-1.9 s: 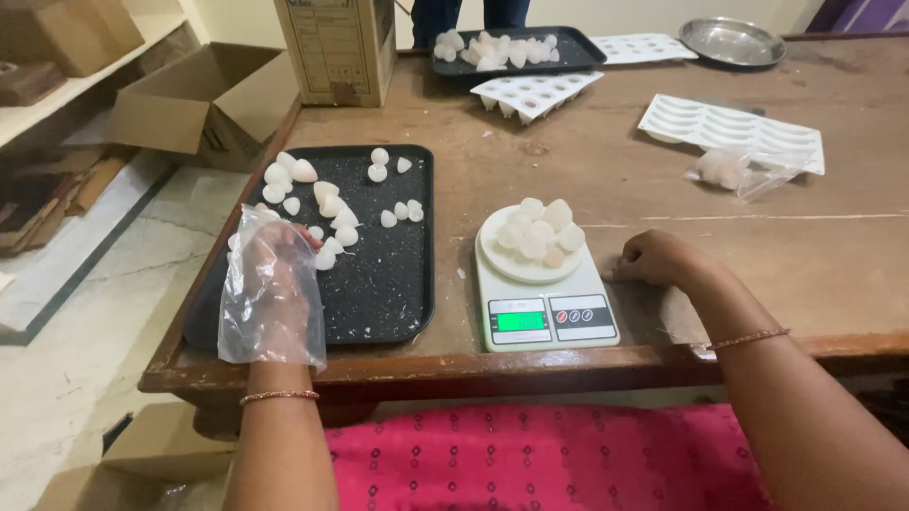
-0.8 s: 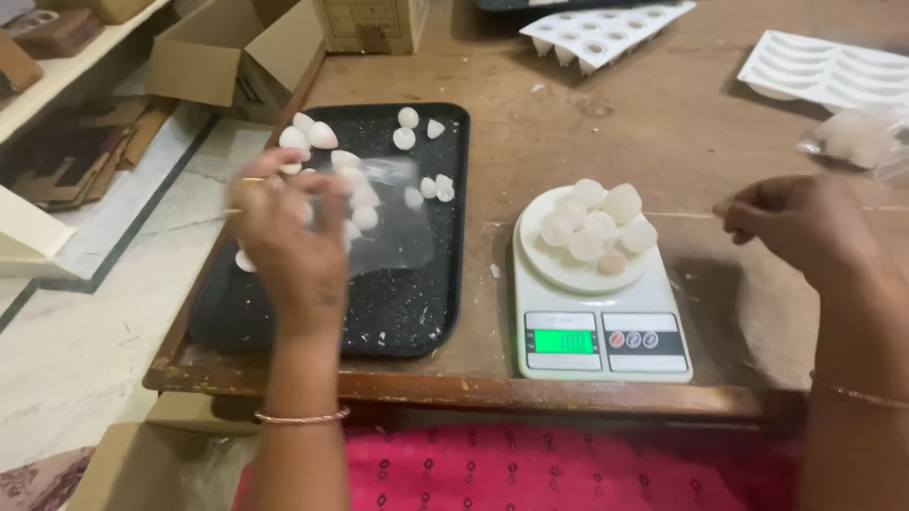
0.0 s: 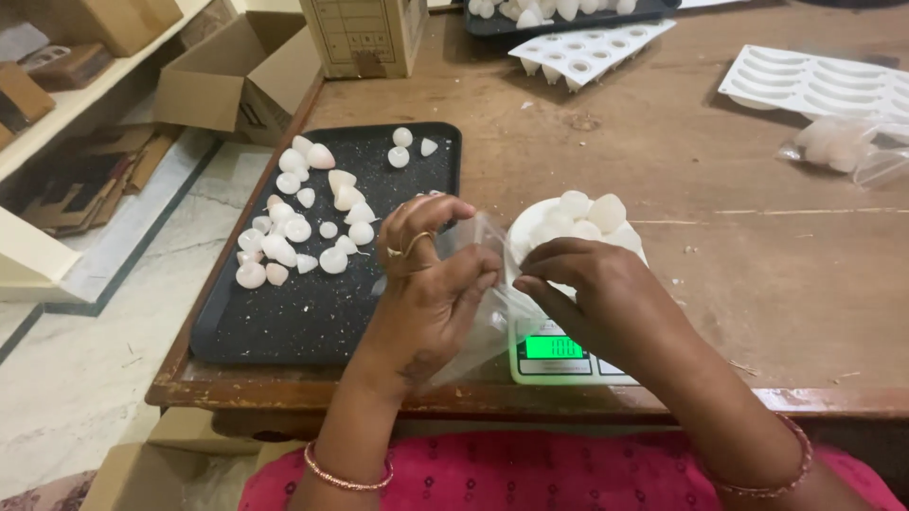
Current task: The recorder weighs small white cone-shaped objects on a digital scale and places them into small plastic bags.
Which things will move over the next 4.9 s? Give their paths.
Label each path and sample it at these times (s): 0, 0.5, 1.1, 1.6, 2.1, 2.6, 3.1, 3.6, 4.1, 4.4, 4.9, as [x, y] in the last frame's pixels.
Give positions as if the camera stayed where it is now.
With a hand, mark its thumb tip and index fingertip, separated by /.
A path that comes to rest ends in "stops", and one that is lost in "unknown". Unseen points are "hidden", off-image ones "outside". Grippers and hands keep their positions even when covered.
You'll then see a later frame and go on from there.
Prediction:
clear zip bag: [476, 298] [474, 276] [425, 269] [472, 266] [480, 297] [490, 298] [495, 302] [483, 302] [498, 296] stops
white cone: [625, 240] [625, 240] [625, 240] [615, 232] [494, 275] hidden hidden hidden hidden hidden hidden
large white cone: [608, 213] [608, 213] [608, 213] [608, 213] [608, 213] [608, 213] [606, 213] [513, 260] hidden hidden hidden
small pink cone: [587, 266] [587, 266] [587, 266] [587, 266] [587, 266] [587, 266] [587, 266] [587, 266] [587, 266] [602, 266] [475, 342]
left hand: [497, 281]/[489, 281] [462, 256]/[464, 237] [454, 252]/[466, 235] [465, 272]/[480, 229] [486, 281]/[499, 234] [479, 279]/[493, 235] [486, 288]/[501, 241] [488, 291]/[499, 240] [481, 283]/[500, 231] stops
right hand: [525, 286]/[524, 281] [502, 300]/[496, 269] [639, 262]/[634, 224] [624, 255]/[629, 220] [521, 306]/[511, 259] [638, 208]/[634, 210] [614, 224]/[595, 184] [535, 279]/[534, 229] [633, 247]/[634, 236] [608, 280]/[625, 269] [623, 215]/[607, 187]

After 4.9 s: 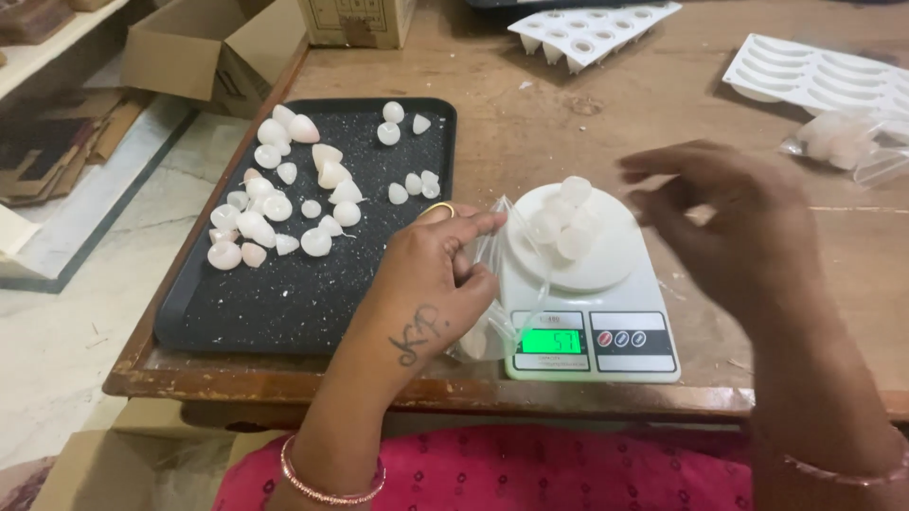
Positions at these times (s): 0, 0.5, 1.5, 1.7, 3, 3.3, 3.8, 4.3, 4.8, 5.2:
small pink cone: [473, 343] [476, 347] [479, 345] [479, 345] [492, 345] hidden hidden hidden hidden hidden
white cone: [585, 221] [585, 221] [585, 221] [590, 224] [514, 292] hidden hidden hidden hidden hidden
white cone: [544, 226] [544, 226] [544, 226] [544, 226] hidden [570, 211] [499, 301] hidden hidden hidden
white cone: [558, 209] [558, 209] [558, 209] [558, 209] [558, 209] [558, 209] [558, 209] [558, 209] [567, 233] [519, 259]
white cone: [575, 190] [575, 190] [575, 190] [575, 190] [575, 190] [575, 190] [575, 190] [575, 190] [589, 221] [542, 207]
left hand: [480, 271]/[502, 217] [484, 279]/[505, 221] [474, 270]/[498, 215] [481, 273]/[503, 219] [485, 280]/[510, 220] [481, 275]/[506, 220] [459, 262]/[489, 206] [466, 265]/[491, 210] [456, 261]/[482, 211] [467, 258]/[495, 205]
right hand: [630, 206]/[615, 175] [575, 273]/[572, 230] [606, 218]/[605, 180] [586, 238]/[588, 199] [564, 255]/[534, 222] [572, 245]/[554, 199] [548, 257]/[532, 245] [572, 213]/[573, 186] [563, 246]/[567, 207] [514, 280]/[504, 244]

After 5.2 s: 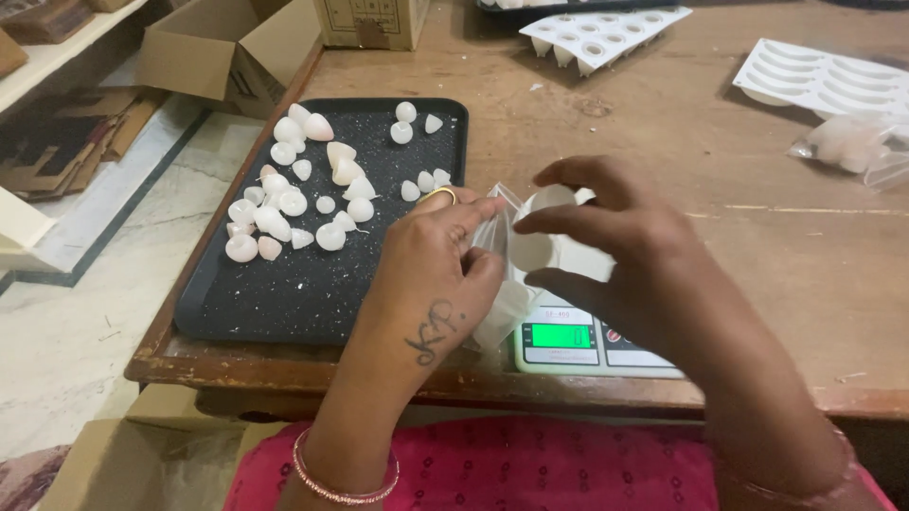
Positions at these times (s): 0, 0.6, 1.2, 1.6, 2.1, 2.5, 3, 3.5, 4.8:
clear zip bag: [503, 277] [497, 285] [477, 274] [478, 290] [485, 294] [485, 290] [468, 299] stops
small pink cone: hidden hidden [443, 333] [456, 353] [460, 354] [458, 354] [424, 350] [425, 348] [426, 333]
white cone: [554, 202] [518, 247] [469, 264] hidden hidden hidden hidden hidden hidden
left hand: [478, 251]/[506, 200] [473, 246]/[497, 193] [432, 211]/[481, 180] [442, 206]/[459, 179] [447, 297]/[448, 276] [458, 292]/[462, 274] [415, 260]/[424, 246] [424, 289]/[420, 273] [458, 271]/[457, 258]
right hand: [524, 273]/[515, 237] [536, 267]/[512, 226] [520, 301]/[522, 285] [524, 291]/[540, 279] [531, 287]/[541, 274] [533, 290]/[540, 275] [549, 288]/[541, 262] [557, 266]/[555, 262] [527, 281]/[518, 260]

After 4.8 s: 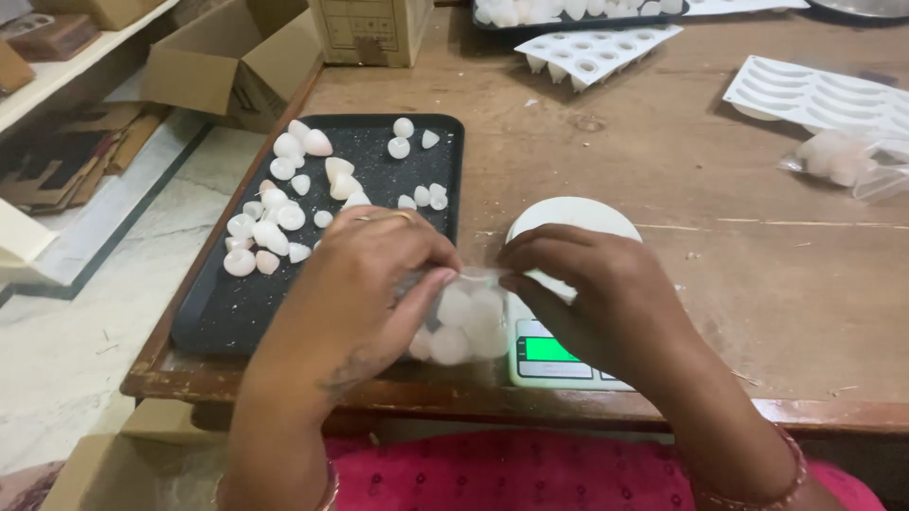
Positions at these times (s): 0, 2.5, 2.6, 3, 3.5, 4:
clear zip bag: hidden hidden hidden [135, 510] [380, 288] [438, 322]
left hand: [450, 282]/[449, 269] [193, 503]/[194, 491] [185, 510]/[185, 500] [67, 509]/outside [362, 239]/[366, 221] [422, 283]/[424, 267]

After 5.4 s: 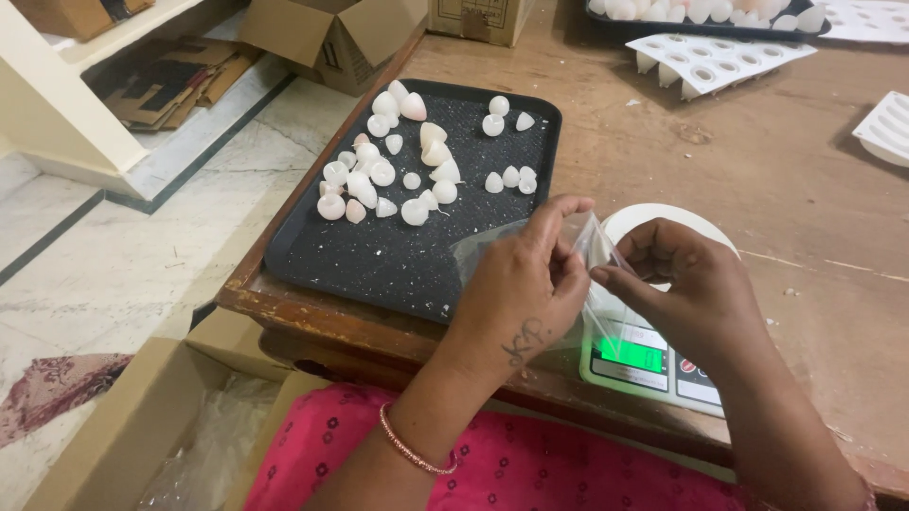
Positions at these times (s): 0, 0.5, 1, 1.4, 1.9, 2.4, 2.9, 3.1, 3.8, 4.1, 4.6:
clear zip bag: [547, 273] [581, 272] [583, 284] [602, 291] [406, 152] [315, 143] [256, 146] [239, 149] [286, 148] [340, 158] [367, 175]
cream cone: [432, 135] [432, 135] [432, 135] [432, 135] [432, 135] [432, 135] [464, 177] [514, 225] stops
cream cone: [436, 153] [436, 153] [436, 153] [436, 153] [436, 153] [436, 153] [465, 192] [467, 239] stops
white cone: [446, 172] [446, 172] [446, 172] [446, 172] [446, 172] [446, 172] [485, 204] [516, 261] stops
rounded white cone: [445, 192] [445, 192] [445, 192] [445, 192] [445, 192] [445, 192] [458, 222] [477, 309] stops
large white cone: [398, 92] [398, 92] [398, 92] [398, 92] [398, 92] [398, 92] [398, 92] [398, 92] [448, 130] [478, 204] [448, 241]
left hand: [575, 259]/[584, 204] [655, 364]/[642, 196] [622, 368]/[645, 209] [645, 339]/[633, 204] [487, 175]/[401, 104] [380, 140]/[255, 99] [322, 143]/[204, 113] [309, 144]/[187, 119] [342, 147]/[239, 113] [396, 158]/[288, 113] [421, 182]/[324, 131]
right hand: [602, 275]/[618, 268] [628, 265]/[628, 256] [612, 277]/[610, 254] [624, 277]/[633, 269] [633, 255]/[635, 246] [473, 194]/[453, 156] [407, 144]/[424, 147] [408, 91]/[425, 94] [435, 138]/[427, 133] [488, 225]/[468, 215] [460, 264]/[430, 246]

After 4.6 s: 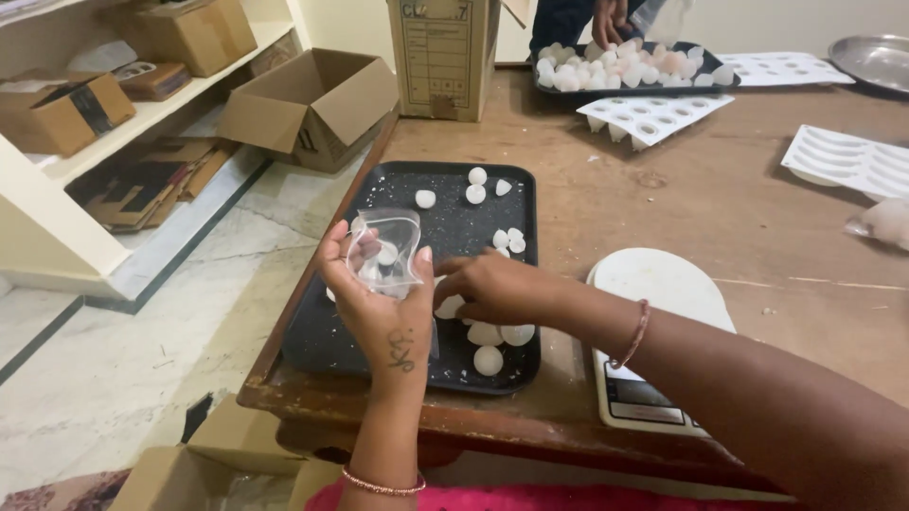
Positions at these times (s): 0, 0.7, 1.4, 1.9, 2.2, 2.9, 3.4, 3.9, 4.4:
clear zip bag: [384, 255] [379, 257] [362, 253] [364, 253] [366, 251] [365, 253] [376, 252] stops
cream cone: [484, 334] [484, 334] [492, 329] hidden hidden hidden [638, 269] stops
white cone: [517, 334] [517, 334] [543, 316] [557, 306] [558, 287] [609, 276] [694, 257] [686, 266] [676, 277]
large white cone: [452, 302] [694, 260] [661, 294] stops
left hand: [429, 256]/[346, 224] [418, 260]/[344, 232] [402, 251]/[326, 227] [403, 250]/[328, 228] [404, 252]/[330, 229] [404, 252]/[329, 229] [413, 251]/[340, 228] stops
right hand: [465, 321]/[436, 309] [692, 274]/[691, 242] [521, 344]/[478, 324] [585, 293]/[572, 242] [640, 274]/[638, 243] [590, 292]/[575, 259] [697, 269]/[699, 241] [590, 275]/[574, 255] [492, 297]/[471, 270]

